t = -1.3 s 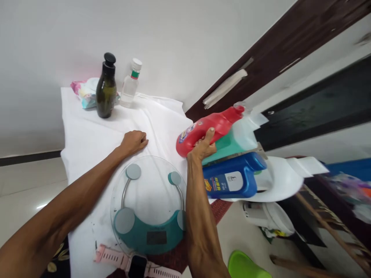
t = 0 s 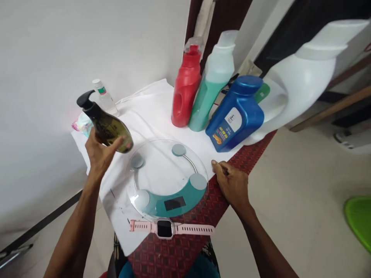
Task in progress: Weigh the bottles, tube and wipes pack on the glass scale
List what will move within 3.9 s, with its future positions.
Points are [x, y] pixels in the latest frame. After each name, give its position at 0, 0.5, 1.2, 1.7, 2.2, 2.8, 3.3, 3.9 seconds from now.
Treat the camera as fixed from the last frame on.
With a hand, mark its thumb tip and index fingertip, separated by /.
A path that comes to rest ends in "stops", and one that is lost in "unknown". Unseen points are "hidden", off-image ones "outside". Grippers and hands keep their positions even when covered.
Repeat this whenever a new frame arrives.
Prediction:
dark green pump bottle: [109, 127] [161, 146] [166, 144] [209, 116] [214, 117] stops
small clear bottle with white cap: [106, 99] [106, 99] [106, 99] [106, 99] [106, 99] [106, 99] [104, 97] [143, 129]
left hand: [123, 136]/[108, 131] [177, 163]/[160, 151] [182, 160]/[165, 148] [220, 131]/[206, 119] [198, 130]/[184, 112] [103, 119]/[82, 113] [114, 101]/[101, 94] [150, 140]/[136, 124]
right hand: [212, 160]/[215, 175] [218, 160]/[219, 175] [224, 158]/[224, 174] [228, 159]/[228, 175] [224, 160]/[220, 173] [218, 159]/[218, 171] [218, 161]/[219, 171] [222, 160]/[220, 171]

